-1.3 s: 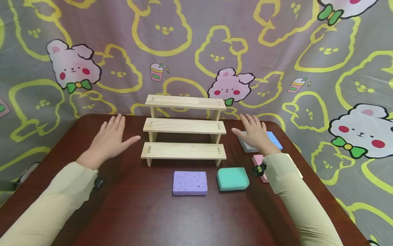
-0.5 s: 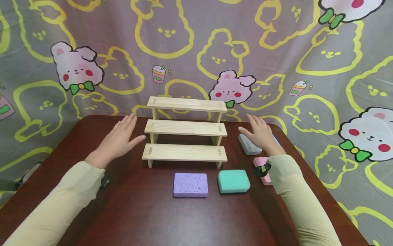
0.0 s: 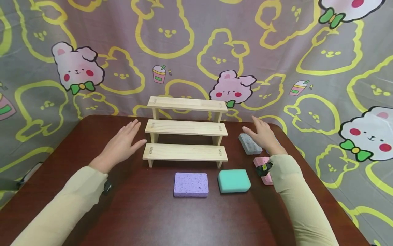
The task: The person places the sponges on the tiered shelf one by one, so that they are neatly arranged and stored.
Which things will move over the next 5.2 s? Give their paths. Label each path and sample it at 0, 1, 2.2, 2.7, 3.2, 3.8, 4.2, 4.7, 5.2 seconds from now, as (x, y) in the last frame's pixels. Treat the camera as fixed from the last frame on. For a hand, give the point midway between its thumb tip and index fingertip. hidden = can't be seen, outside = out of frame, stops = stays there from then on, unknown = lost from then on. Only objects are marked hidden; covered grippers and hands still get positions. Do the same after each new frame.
gray sponge: (249, 144) (249, 144) (249, 143) (248, 143) (248, 144) (248, 135) (252, 124) (249, 108) (239, 98)
left hand: (141, 132) (146, 151) (150, 153) stops
right hand: (249, 122) (253, 130) (248, 146) (249, 147) (249, 147) (253, 137) (256, 128) (255, 112) (244, 102)

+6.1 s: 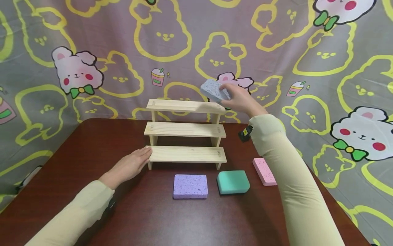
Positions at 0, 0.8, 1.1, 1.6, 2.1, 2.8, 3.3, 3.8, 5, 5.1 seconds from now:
gray sponge: (214, 91) (197, 89) (192, 90) (186, 94) (182, 101) (181, 104) (177, 104) stops
right hand: (220, 96) (204, 94) (199, 94) (192, 98) (187, 105) (186, 107) (183, 106) (181, 106) (193, 95) (195, 95)

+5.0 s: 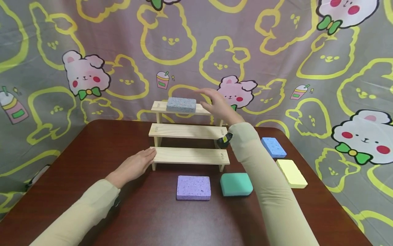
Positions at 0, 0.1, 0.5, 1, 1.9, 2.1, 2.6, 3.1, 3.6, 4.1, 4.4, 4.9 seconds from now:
right hand: (197, 97) (199, 97) (208, 96) (222, 95) (251, 100) (256, 103) (269, 115) (271, 127) (269, 137) (267, 147) (267, 150) (268, 152)

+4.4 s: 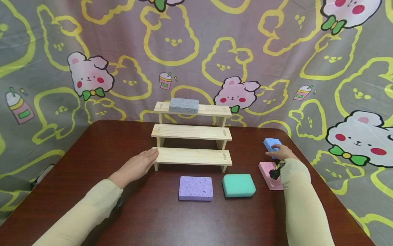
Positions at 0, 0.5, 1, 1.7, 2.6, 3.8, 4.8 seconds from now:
blue sponge: (274, 148) (273, 149) (271, 150) (269, 150) (265, 137) (257, 121) (236, 109)
right hand: (270, 151) (271, 153) (273, 155) (273, 153) (269, 139) (262, 123) (242, 112)

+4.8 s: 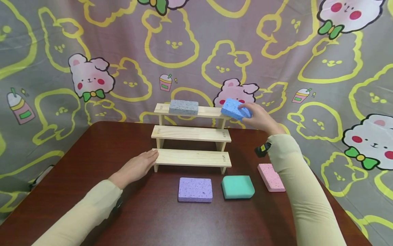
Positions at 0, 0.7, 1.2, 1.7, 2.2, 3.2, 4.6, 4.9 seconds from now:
blue sponge: (236, 109) (223, 110) (217, 111) (215, 111) stops
right hand: (241, 114) (228, 114) (221, 114) (219, 114) (218, 113) (217, 112) (243, 123) (250, 129)

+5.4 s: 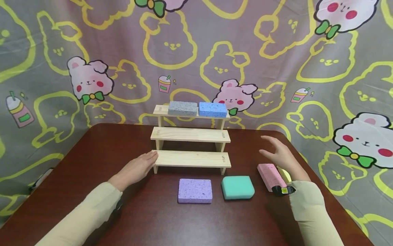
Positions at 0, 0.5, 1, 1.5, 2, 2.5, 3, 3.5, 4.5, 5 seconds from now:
pink sponge: (271, 178) (271, 178) (271, 177) (267, 176) (265, 174) (263, 169) (262, 163) (259, 155) (245, 142) (233, 139)
right hand: (261, 144) (268, 162) (268, 178) (266, 179) (266, 177) (265, 172) (264, 166) (263, 159) (249, 147) (236, 143)

